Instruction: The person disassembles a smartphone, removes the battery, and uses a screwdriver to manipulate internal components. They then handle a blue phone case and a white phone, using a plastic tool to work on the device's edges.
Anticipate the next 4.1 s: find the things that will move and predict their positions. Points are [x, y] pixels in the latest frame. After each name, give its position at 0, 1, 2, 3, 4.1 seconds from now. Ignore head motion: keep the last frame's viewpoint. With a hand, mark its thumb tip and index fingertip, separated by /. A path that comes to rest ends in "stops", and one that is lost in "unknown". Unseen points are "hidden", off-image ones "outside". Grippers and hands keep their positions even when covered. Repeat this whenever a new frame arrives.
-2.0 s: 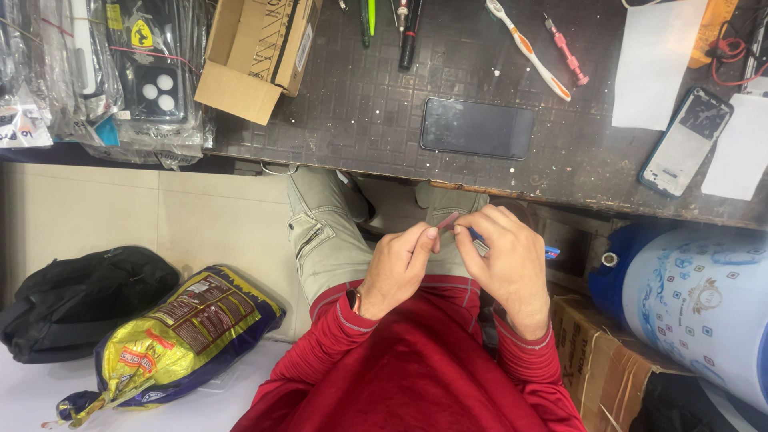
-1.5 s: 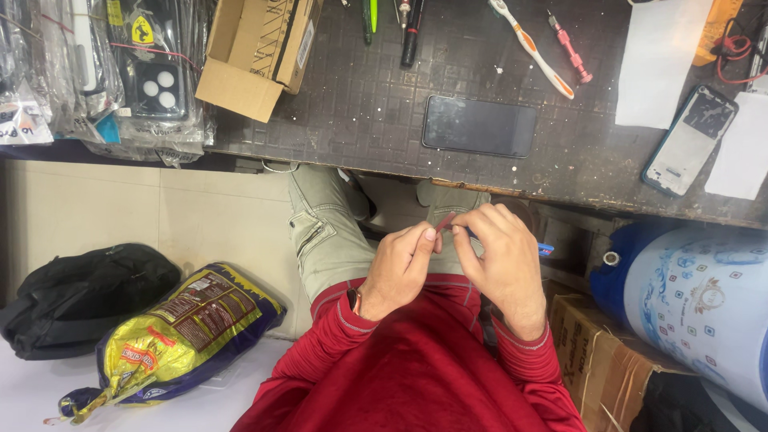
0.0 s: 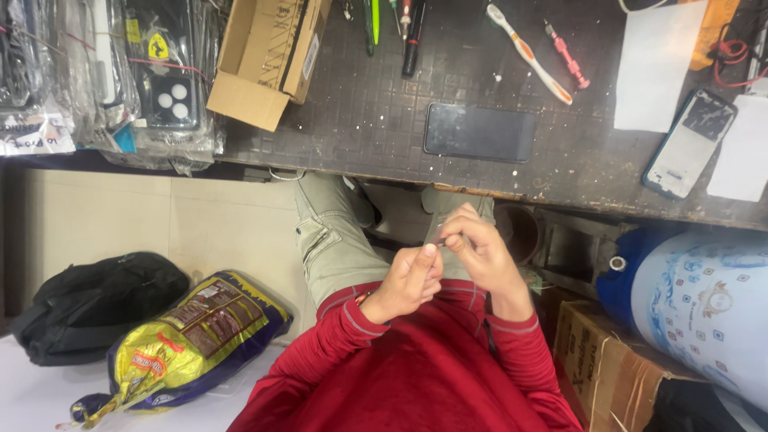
blue utility knife: hidden [455, 251] [454, 256] [460, 228] [483, 225]
metal tweezers: [437, 245] [419, 239] [428, 245] [420, 238] [333, 102]
left hand: [428, 247]/[426, 279] [413, 243]/[409, 276] [422, 249]/[420, 280] [413, 241]/[412, 275] [369, 111]/[320, 86]
right hand: [441, 239]/[440, 237] [457, 259]/[447, 241] [469, 269]/[444, 241] [461, 240]/[448, 226] [483, 247]/[482, 213]

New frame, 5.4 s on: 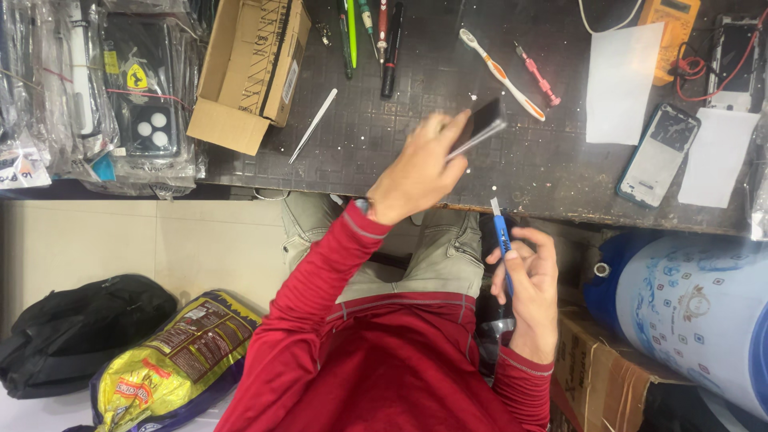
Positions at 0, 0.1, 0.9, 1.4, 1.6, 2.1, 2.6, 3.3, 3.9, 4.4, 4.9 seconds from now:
white smartphone: [473, 130] [431, 156] [420, 236] [436, 270] [439, 291] [438, 305] [437, 308] [434, 311] [432, 309] [425, 308] [425, 309]
blue utility knife: [504, 244] [498, 248] [533, 244] [565, 260] [580, 273] [557, 268] [561, 267] [559, 283] [549, 311] [539, 302] [534, 231]
left hand: [456, 163]/[463, 117] [439, 176]/[457, 142] [407, 211]/[452, 211] [406, 233]/[469, 241] [418, 251]/[477, 260] [427, 261]/[478, 285] [429, 263]/[478, 298] [426, 265]/[473, 302] [423, 264]/[467, 301] [415, 262]/[456, 302] [414, 265]/[461, 301]
right hand: [511, 253]/[510, 236] [505, 257]/[498, 245] [522, 243]/[519, 236] [535, 250]/[557, 243] [525, 256]/[557, 255] [473, 260]/[507, 249] [472, 259]/[501, 253] [467, 265]/[497, 259] [457, 265]/[483, 263] [446, 257]/[457, 255] [455, 253]/[461, 249]

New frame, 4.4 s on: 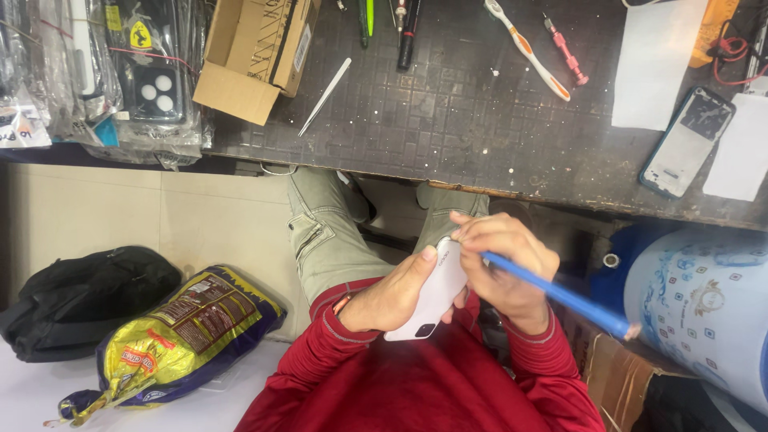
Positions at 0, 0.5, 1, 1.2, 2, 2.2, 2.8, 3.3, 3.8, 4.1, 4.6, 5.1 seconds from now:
white smartphone: [432, 292] [433, 292] [431, 292] [432, 293] [428, 294] [429, 295] [441, 307] [443, 342] [445, 344] [443, 345] [435, 340] [427, 337]
blue utility knife: [552, 290] [550, 217] [565, 278] [565, 277] [556, 271] [554, 232] [526, 196] [521, 234] [502, 225] [496, 225] [493, 227] [477, 218]
left hand: [424, 244]/[463, 287] [423, 248]/[469, 286] [422, 249]/[466, 285] [423, 248]/[467, 285] [421, 250]/[457, 293] [421, 251]/[463, 286] [422, 259]/[480, 283] [418, 287]/[480, 327] [415, 292]/[482, 321] [412, 294]/[481, 320] [421, 302]/[435, 321] [419, 305]/[427, 306]
right hand: [457, 240]/[469, 239] [466, 237]/[472, 234] [464, 247]/[476, 246] [464, 247]/[476, 245] [458, 246]/[467, 243] [459, 242]/[466, 239] [463, 251]/[461, 242] [458, 274]/[448, 279] [451, 276]/[455, 288] [450, 278]/[456, 291] [448, 274]/[451, 291] [439, 265]/[441, 283]

